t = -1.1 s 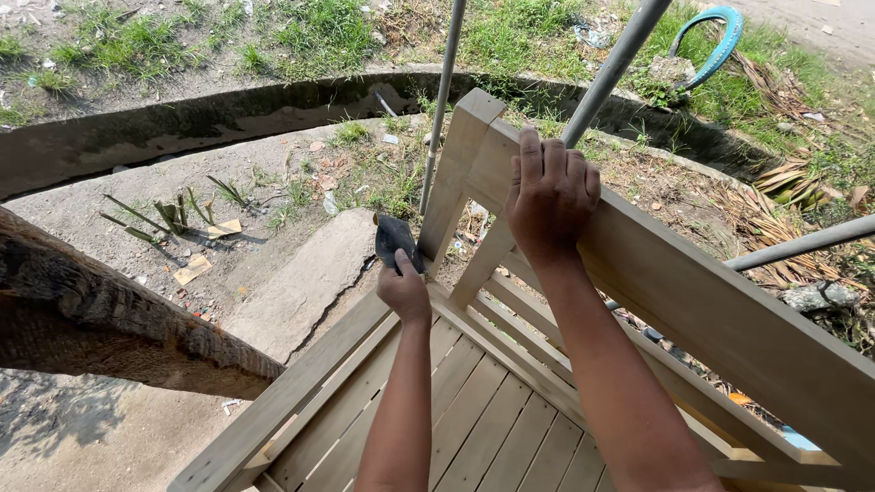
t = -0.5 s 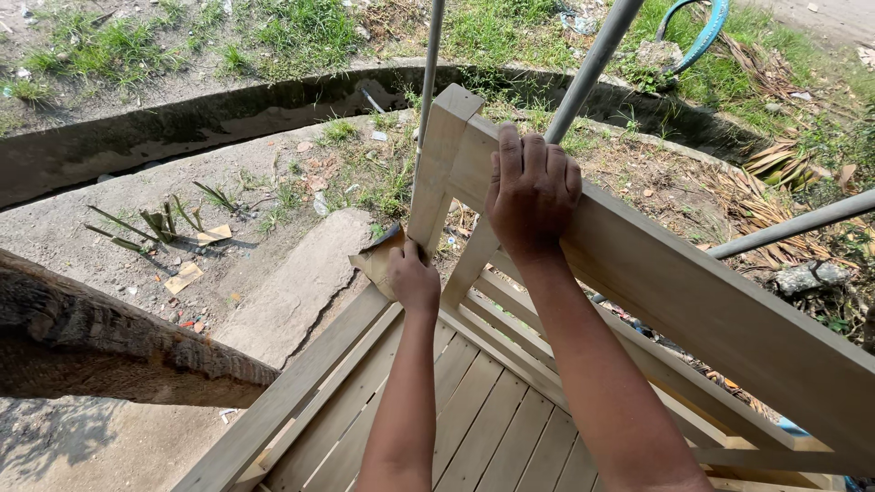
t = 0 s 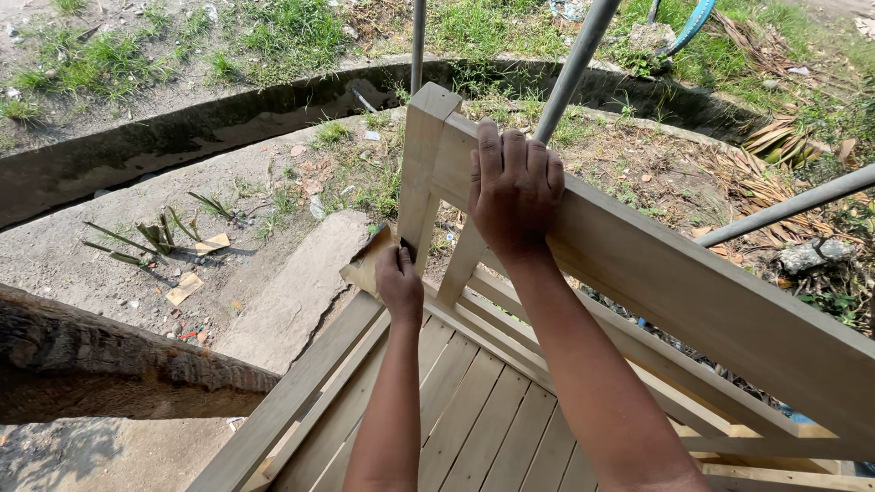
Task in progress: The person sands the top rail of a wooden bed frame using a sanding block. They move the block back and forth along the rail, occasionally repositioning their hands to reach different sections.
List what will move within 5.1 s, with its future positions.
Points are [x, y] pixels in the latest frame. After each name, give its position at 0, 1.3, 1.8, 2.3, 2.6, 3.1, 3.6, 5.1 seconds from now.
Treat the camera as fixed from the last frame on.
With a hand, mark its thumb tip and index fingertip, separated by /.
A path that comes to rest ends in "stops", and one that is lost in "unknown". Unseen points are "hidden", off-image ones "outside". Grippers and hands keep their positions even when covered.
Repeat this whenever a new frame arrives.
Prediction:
black and tan sandpaper sheet: [372, 261] [433, 281] [402, 233] [405, 235] [407, 236] [403, 234] [398, 233] [409, 192]
left hand: [402, 249]/[401, 248] [397, 251]/[401, 259] [423, 213]/[433, 226] [400, 224]/[412, 231] [418, 220]/[428, 228] [401, 229]/[412, 230] [400, 221]/[411, 226] [408, 181]/[419, 191]

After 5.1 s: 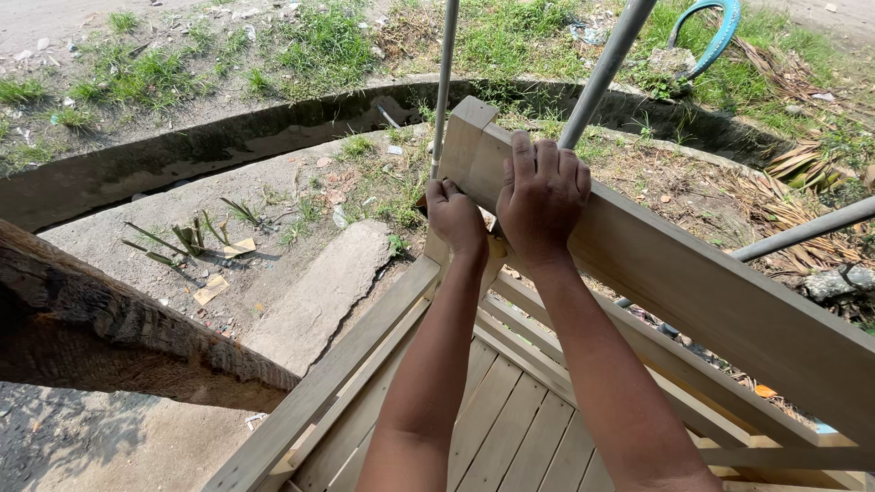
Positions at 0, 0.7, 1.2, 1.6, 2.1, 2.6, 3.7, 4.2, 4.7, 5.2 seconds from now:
black and tan sandpaper sheet: [440, 200] [427, 206] [461, 200] [432, 153] [436, 145] [416, 135] [490, 233] [435, 381] [453, 400] [453, 400]
left hand: [440, 190]/[449, 199] [435, 170]/[449, 181] [485, 169]/[486, 173] [468, 129]/[470, 142] [462, 116]/[462, 129] [454, 121]/[459, 134] [509, 238]/[505, 239] [512, 370]/[496, 351] [585, 450]/[591, 399] [590, 474]/[594, 421]
right hand: [507, 159]/[518, 130] [510, 166]/[517, 133] [590, 196]/[606, 176] [589, 201]/[602, 179] [589, 197]/[603, 177] [587, 197]/[599, 176] [603, 263]/[619, 205] [583, 408]/[586, 358] [599, 444]/[628, 403] [602, 468]/[634, 429]

